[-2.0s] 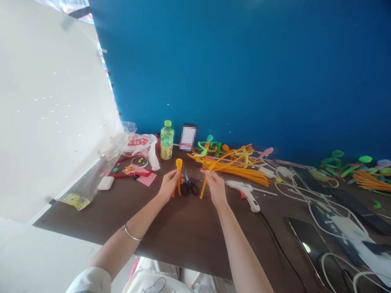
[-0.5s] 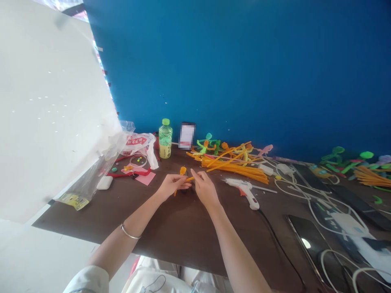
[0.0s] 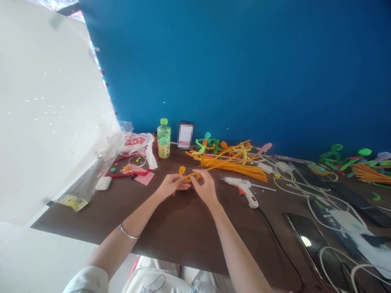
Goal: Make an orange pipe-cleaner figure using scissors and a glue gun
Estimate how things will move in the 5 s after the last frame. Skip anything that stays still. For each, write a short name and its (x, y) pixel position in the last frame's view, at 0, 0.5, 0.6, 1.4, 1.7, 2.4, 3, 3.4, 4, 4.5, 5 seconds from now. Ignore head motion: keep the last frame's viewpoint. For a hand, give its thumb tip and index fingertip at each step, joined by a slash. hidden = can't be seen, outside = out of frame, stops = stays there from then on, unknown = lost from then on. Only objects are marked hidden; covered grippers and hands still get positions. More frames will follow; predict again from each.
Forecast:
orange pipe-cleaner figure with coiled head: (182, 171) (182, 172) (182, 172) (181, 170) (181, 170) (180, 170) (181, 170) (181, 170) (181, 171) (181, 170) (182, 163)
left hand: (186, 177)/(188, 179) (185, 178)/(185, 180) (184, 178)/(184, 179) (179, 171)/(181, 173) (178, 170)/(179, 172) (176, 169)/(177, 171) (175, 168)/(176, 170) (176, 168)/(178, 171) (177, 168)/(179, 171) (177, 170)/(179, 172) (179, 174)/(179, 171)
right hand: (193, 177)/(192, 171) (196, 174)/(196, 178) (196, 175)/(195, 177) (194, 176)/(194, 178) (191, 176)/(193, 179) (189, 177)/(189, 174) (190, 176)/(191, 173) (193, 175)/(192, 173) (192, 176)/(192, 175) (196, 172)/(196, 174) (188, 175)/(188, 176)

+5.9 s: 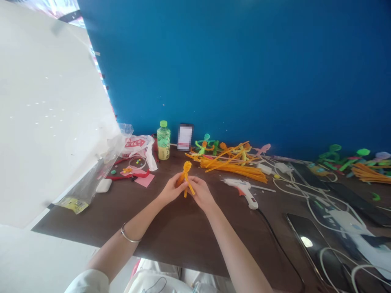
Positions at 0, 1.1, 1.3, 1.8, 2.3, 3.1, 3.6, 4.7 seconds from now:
orange pipe-cleaner figure with coiled head: (187, 167) (187, 168) (187, 168) (189, 168) (187, 170) (175, 162) (183, 167) (184, 165)
folded orange pipe cleaner: (188, 181) (182, 177) (179, 176) (180, 179) (179, 180) (171, 171) (177, 176) (203, 215)
left hand: (188, 183)/(188, 175) (181, 175)/(184, 182) (183, 176)/(185, 176) (185, 177)/(188, 178) (185, 177)/(186, 180) (173, 169)/(177, 171) (181, 174)/(184, 176) (181, 173)/(184, 180)
right hand: (187, 179)/(187, 179) (185, 180)/(187, 180) (186, 178)/(188, 178) (185, 177)/(185, 181) (185, 178)/(186, 182) (197, 173)/(195, 176) (177, 188)/(180, 189) unknown

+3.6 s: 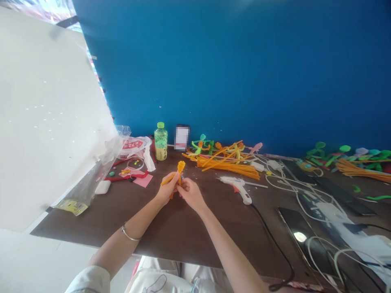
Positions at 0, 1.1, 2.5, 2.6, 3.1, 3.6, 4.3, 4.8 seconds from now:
folded orange pipe cleaner: (175, 175) (201, 212) (201, 212) (201, 212) (201, 212) (201, 212) (198, 200) (183, 177)
white hot glue gun: (238, 184) hidden (210, 177) (210, 177) (210, 177) (239, 183) stops
left hand: (179, 173)/(182, 175) (179, 172)/(182, 179) (185, 176)/(186, 183) unknown

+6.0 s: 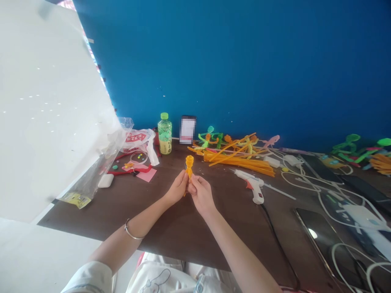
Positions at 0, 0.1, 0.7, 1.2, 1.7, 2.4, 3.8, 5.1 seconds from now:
folded orange pipe cleaner: (189, 173) (190, 173) (190, 174) (190, 174) (192, 183) (195, 182) (183, 172) (183, 173)
left hand: (189, 173)/(189, 181) (189, 173)/(189, 181) (189, 173)/(190, 180) (189, 174)/(195, 175) (190, 175)/(195, 173) (195, 182)/(197, 176) (181, 169)/(188, 183) (180, 170)/(187, 185)

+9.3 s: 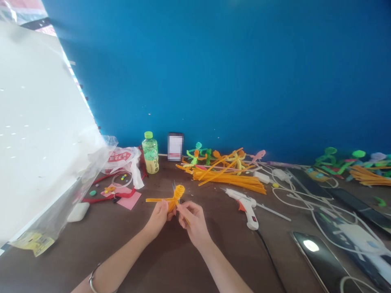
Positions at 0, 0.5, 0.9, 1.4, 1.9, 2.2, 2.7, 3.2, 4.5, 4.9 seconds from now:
left hand: (165, 197)/(172, 214) (168, 198)/(171, 215) (167, 199)/(173, 216) (171, 199)/(174, 215) (171, 201)/(172, 216) (168, 200)/(172, 215) (174, 202)/(172, 216) (169, 200)/(173, 216) (173, 198)/(174, 206) (175, 199)/(174, 208)
right hand: (179, 204)/(181, 212) (179, 205)/(180, 213) (179, 205)/(181, 214) (179, 205)/(181, 214) (179, 206)/(181, 214) (178, 206)/(180, 214) (179, 206)/(182, 215) (179, 206)/(181, 215) (186, 198)/(183, 199) (182, 207)/(175, 203)

